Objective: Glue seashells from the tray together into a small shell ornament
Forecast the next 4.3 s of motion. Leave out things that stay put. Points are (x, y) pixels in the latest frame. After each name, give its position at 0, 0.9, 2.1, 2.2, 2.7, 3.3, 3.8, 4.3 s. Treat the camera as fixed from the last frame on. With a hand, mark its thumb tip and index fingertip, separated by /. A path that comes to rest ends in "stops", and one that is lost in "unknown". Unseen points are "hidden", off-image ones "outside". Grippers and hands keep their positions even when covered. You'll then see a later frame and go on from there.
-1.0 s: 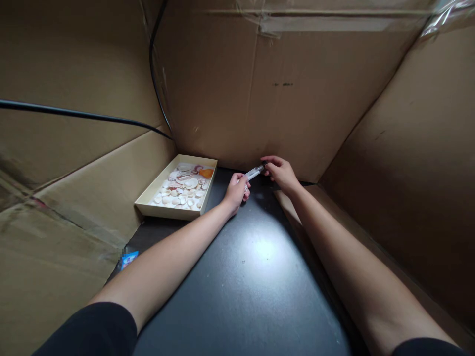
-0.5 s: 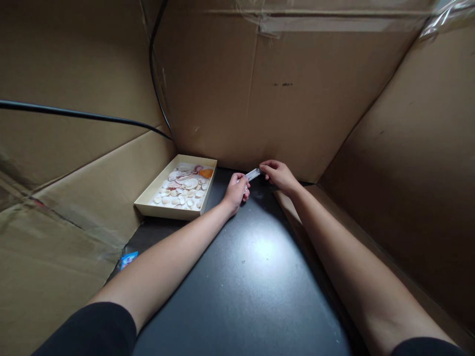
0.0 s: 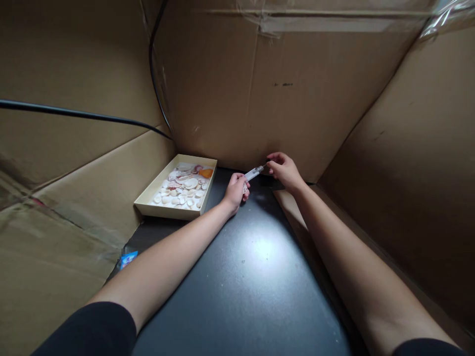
right hand: (268, 164)/(267, 158) (265, 166)/(260, 160) (263, 164)/(260, 161) (260, 168)/(257, 166) (261, 166)/(257, 162) (264, 161)/(261, 155) (264, 160)/(261, 155) (264, 160)/(264, 153)

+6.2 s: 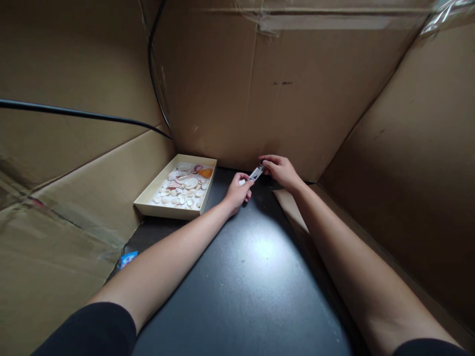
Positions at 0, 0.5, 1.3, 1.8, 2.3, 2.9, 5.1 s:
glue cap with thin applicator: (263, 167) (267, 163) (264, 156) (262, 162) (258, 166) (258, 168) hidden
small white seashell ornament: (243, 183) (244, 183) (244, 183) (244, 184) (246, 188) (245, 186) (255, 192)
right hand: (263, 162)/(257, 159) (271, 154)/(266, 154) (268, 150)/(262, 153) (266, 154)/(263, 158) (262, 159)/(260, 162) (265, 158)/(266, 165) (261, 189)/(262, 193)

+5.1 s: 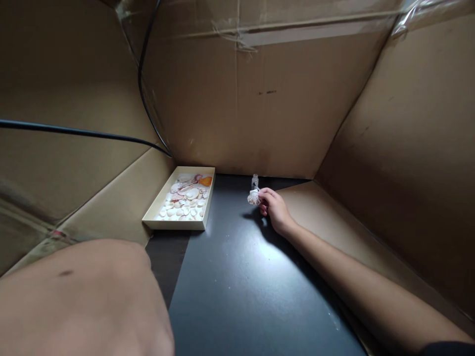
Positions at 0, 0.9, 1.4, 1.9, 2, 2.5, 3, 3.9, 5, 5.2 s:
glue cap with thin applicator: hidden hidden hidden hidden hidden (264, 216) (257, 197) (258, 201) (255, 199) (255, 199)
right hand: (258, 194)/(260, 197) (258, 195)/(260, 197) (258, 195)/(260, 197) (259, 194)/(260, 197) (259, 194)/(260, 196) (257, 196)/(258, 199) (262, 196)/(259, 202) (258, 202)/(260, 208) (256, 201)/(256, 204) (256, 201)/(255, 204)

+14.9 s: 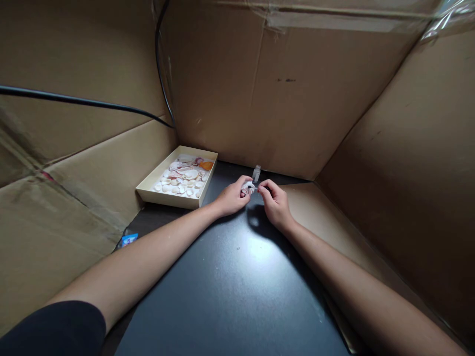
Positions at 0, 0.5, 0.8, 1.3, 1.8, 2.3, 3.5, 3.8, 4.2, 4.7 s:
right hand: (260, 187)/(259, 194) (258, 187)/(257, 192) (256, 193)/(255, 196) (257, 191)/(254, 193) (257, 192)/(254, 193) (255, 196)/(250, 196) (258, 194)/(254, 190) (259, 192)/(255, 186) (258, 195)/(251, 192) (261, 193)/(256, 191)

